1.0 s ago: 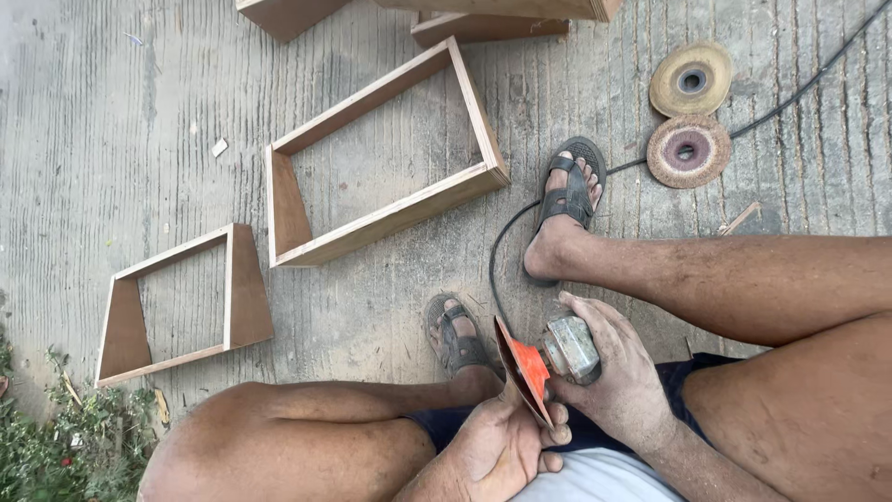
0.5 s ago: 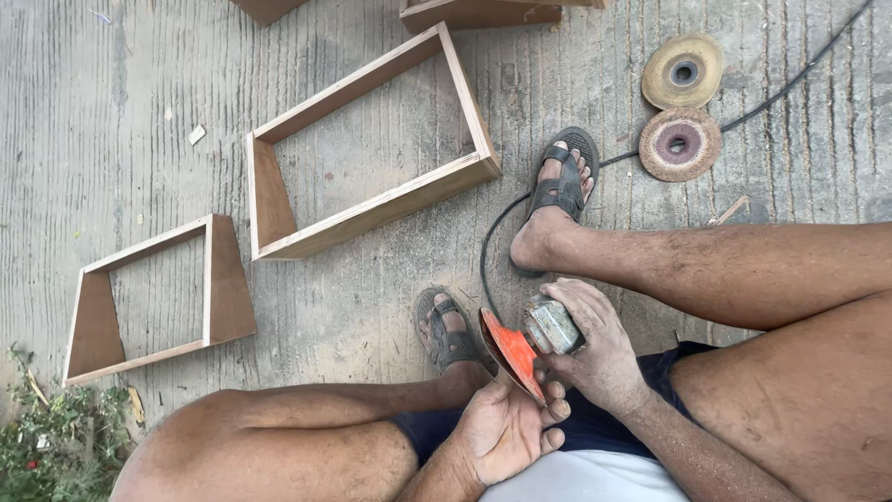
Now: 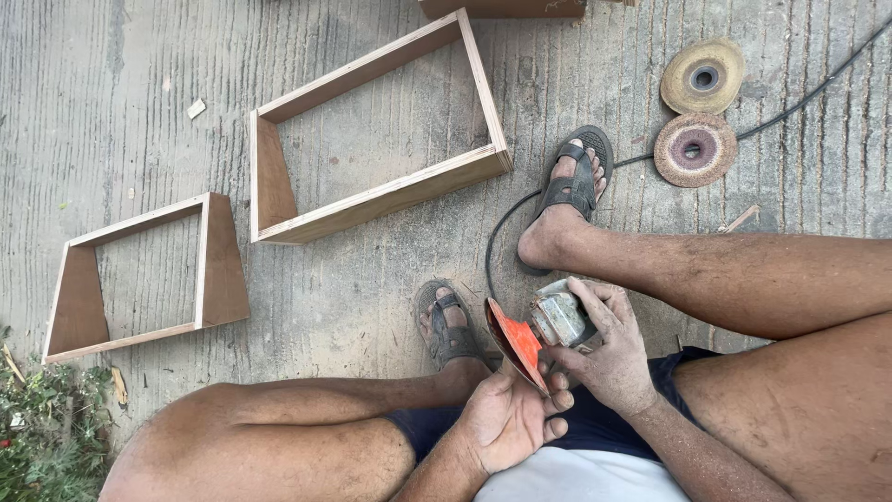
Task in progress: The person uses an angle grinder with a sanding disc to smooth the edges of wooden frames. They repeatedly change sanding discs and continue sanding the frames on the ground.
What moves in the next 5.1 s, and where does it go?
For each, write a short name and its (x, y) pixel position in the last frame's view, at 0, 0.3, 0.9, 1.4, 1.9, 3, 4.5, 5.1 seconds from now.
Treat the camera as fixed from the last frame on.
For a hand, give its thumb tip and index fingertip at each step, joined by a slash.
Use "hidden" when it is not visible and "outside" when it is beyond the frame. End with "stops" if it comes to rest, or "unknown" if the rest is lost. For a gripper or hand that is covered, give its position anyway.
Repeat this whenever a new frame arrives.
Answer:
angle grinder with gray metal head: (562, 317) (558, 320) (552, 314) (552, 310) (551, 303) (541, 272) (557, 252) (552, 258)
sanding disc with orange backing pad: (517, 346) (512, 348) (516, 350) (517, 348) (525, 343) hidden (537, 286) (514, 278)
left hand: (516, 350)/(548, 367) (509, 357)/(540, 372) (511, 352)/(546, 376) (509, 353)/(542, 362) (523, 343)/(504, 320) (542, 330)/(555, 331) (531, 283)/(539, 241) (512, 284)/(492, 246)
right hand: (551, 352)/(568, 283) (549, 361)/(563, 298) (546, 355)/(555, 292) (546, 354)/(551, 295) (551, 342)/(549, 285) (540, 301)/(541, 254) (551, 276)/(556, 237) (603, 218)/(549, 216)

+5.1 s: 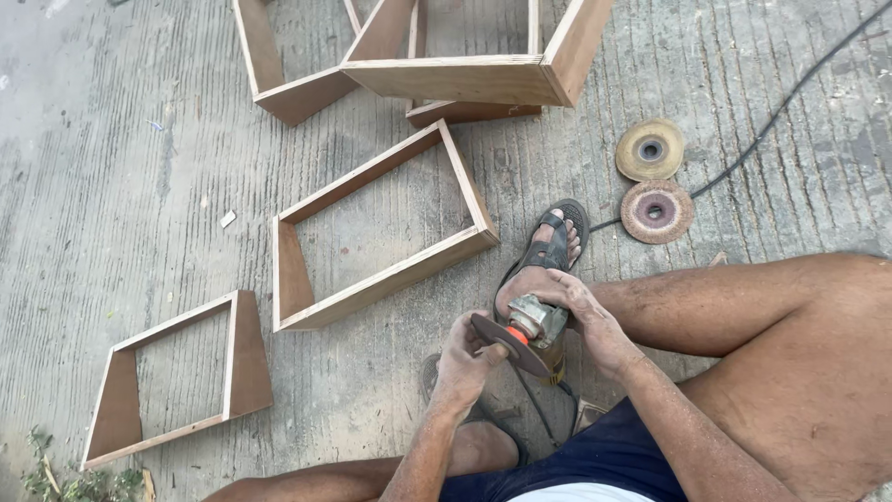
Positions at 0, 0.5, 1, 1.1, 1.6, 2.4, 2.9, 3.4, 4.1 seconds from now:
angle grinder with gray metal head: (539, 322) (541, 341) (541, 342) (537, 339) (536, 325) (544, 313) (539, 317) (540, 320) (535, 326)
sanding disc with orange backing pad: (510, 343) (509, 358) (506, 353) (499, 349) (512, 353) (538, 351) (524, 346) (530, 352) (524, 356)
left hand: (508, 349)/(488, 315) (509, 361)/(489, 316) (499, 358)/(469, 304) (505, 354)/(469, 315) (516, 356)/(499, 326) (518, 353)/(524, 327) (515, 328)/(516, 318) (487, 326)/(482, 323) (515, 344)/(510, 325)
right hand: (575, 283)/(533, 284) (542, 302)/(519, 310) (546, 304)/(527, 310) (548, 308)/(530, 308) (526, 345)/(530, 300) (533, 337)/(534, 299) (535, 336)/(534, 297) (541, 335)/(533, 302) (537, 341)/(527, 305)

